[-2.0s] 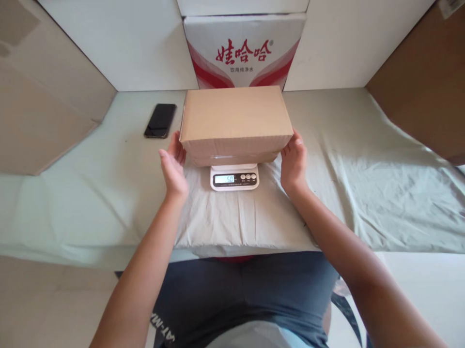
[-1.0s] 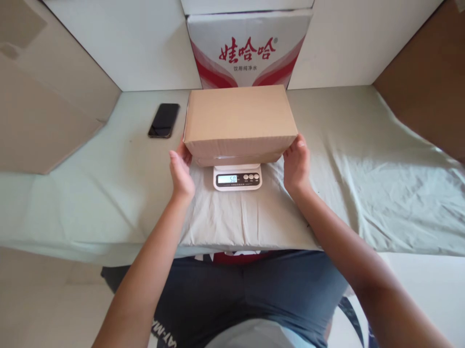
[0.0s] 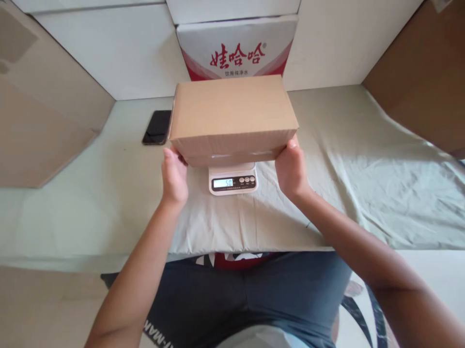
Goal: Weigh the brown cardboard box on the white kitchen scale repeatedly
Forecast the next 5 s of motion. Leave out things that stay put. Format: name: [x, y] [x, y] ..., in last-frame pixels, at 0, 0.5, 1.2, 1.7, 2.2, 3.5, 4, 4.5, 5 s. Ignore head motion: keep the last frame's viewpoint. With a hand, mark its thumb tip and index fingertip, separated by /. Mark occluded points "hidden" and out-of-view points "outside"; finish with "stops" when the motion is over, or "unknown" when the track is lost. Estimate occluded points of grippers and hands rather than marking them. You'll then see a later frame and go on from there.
small brown cardboard box: [232, 119] [228, 86] [227, 104] stops
left hand: [162, 147]/[192, 133] [166, 101]/[192, 99] [179, 111]/[200, 111] [179, 112]/[196, 108] [176, 116]/[189, 106] [179, 112]/[197, 107] [179, 111]/[196, 106] [180, 110]/[198, 108] [179, 111]/[199, 110]
right hand: [291, 137]/[271, 124] [277, 99]/[266, 83] [262, 106]/[258, 94] unknown

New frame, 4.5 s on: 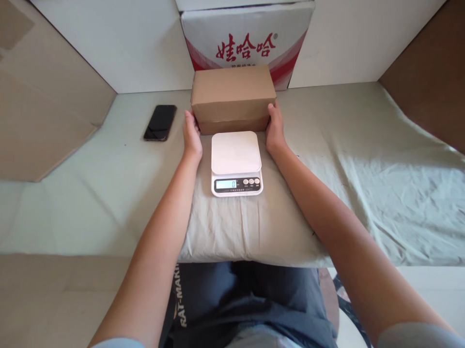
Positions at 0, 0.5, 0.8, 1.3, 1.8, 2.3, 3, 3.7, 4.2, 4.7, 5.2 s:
small brown cardboard box: [233, 100] [233, 100] [232, 100] [234, 99] [245, 92] [240, 125] stops
left hand: [182, 106]/[202, 103] [181, 106]/[202, 106] [182, 106]/[202, 104] [186, 107]/[205, 108] [164, 126]/[197, 116] [170, 167]/[193, 147] [172, 166]/[195, 147] [171, 164]/[190, 142] [129, 140]/[178, 127] [148, 138]/[195, 127] [145, 139]/[191, 124]
right hand: [269, 106]/[265, 92] [268, 105]/[266, 91] [268, 104]/[266, 92] [263, 106]/[263, 90] [287, 123]/[287, 94] [277, 161]/[285, 124] [278, 159]/[284, 123] [284, 154]/[285, 121] [307, 136]/[301, 119] [303, 138]/[295, 122] [303, 137]/[294, 124]

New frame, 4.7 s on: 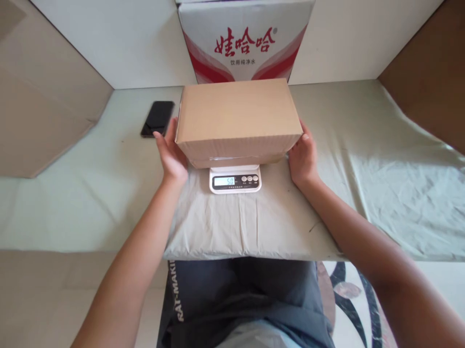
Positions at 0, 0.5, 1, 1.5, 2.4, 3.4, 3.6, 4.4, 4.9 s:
left hand: [144, 134]/[193, 124] [141, 135]/[189, 120] [150, 130]/[188, 118] [151, 131]/[181, 115] [149, 132]/[181, 116] [152, 135]/[181, 119] [151, 135]/[180, 120] [150, 142]/[179, 122] [154, 143]/[181, 126]
right hand: [301, 135]/[294, 119] [302, 134]/[293, 121] [301, 134]/[291, 122] [300, 135]/[289, 124] [300, 135]/[289, 123] [301, 135]/[293, 120] [302, 136]/[293, 120] [301, 138]/[291, 120] [296, 150]/[290, 120]

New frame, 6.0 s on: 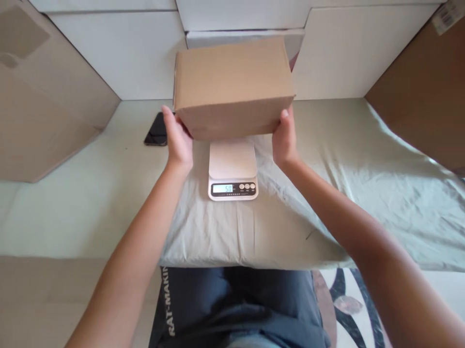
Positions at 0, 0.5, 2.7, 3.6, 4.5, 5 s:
small brown cardboard box: [233, 89] [231, 106] [231, 108] [238, 132] [236, 136] [236, 136]
left hand: [160, 102]/[194, 95] [182, 105]/[207, 104] [181, 107]/[206, 110] [162, 167]/[197, 148] [164, 165]/[197, 145] [156, 165]/[187, 140]
right hand: [283, 110]/[274, 88] [266, 111]/[266, 95] unknown

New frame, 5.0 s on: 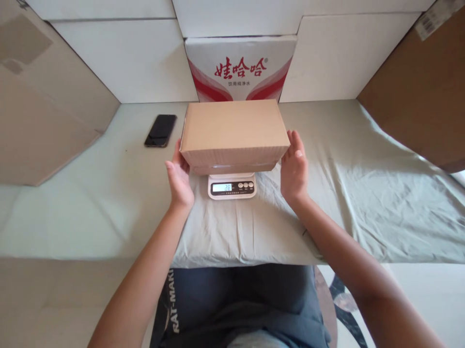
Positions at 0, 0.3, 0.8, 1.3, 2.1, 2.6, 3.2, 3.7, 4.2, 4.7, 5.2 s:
left hand: [157, 165]/[187, 141] [158, 156]/[178, 138] [151, 154]/[173, 137] [153, 153]/[176, 138] [152, 155]/[182, 139] [152, 156]/[183, 140] [154, 156]/[185, 140] [154, 158]/[185, 138] [154, 157]/[186, 139] [158, 158]/[190, 141] [158, 161]/[188, 142]
right hand: [296, 151]/[289, 130] [300, 146]/[293, 132] [296, 145]/[286, 136] [289, 145]/[279, 136] [285, 146]/[278, 136] stops

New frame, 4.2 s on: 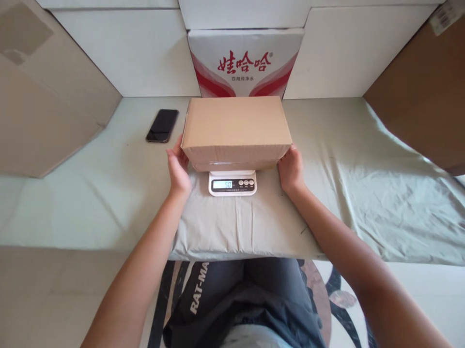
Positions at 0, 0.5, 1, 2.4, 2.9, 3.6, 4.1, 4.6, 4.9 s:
small brown cardboard box: [235, 133] [235, 133] [235, 133] [238, 132] [234, 87] [234, 107] stops
left hand: [156, 152]/[188, 135] [160, 154]/[191, 137] [159, 157]/[190, 138] [170, 152]/[200, 140] [170, 90]/[200, 91] [186, 108]/[208, 108] [185, 109]/[208, 109] [177, 114]/[194, 109] [182, 113]/[203, 109]
right hand: [290, 144]/[280, 136] [289, 145]/[278, 135] [289, 146]/[279, 135] [299, 139]/[273, 129] [286, 93]/[268, 83] [273, 106]/[261, 105] [272, 109]/[261, 107] [274, 112]/[270, 102] [272, 109]/[260, 106]

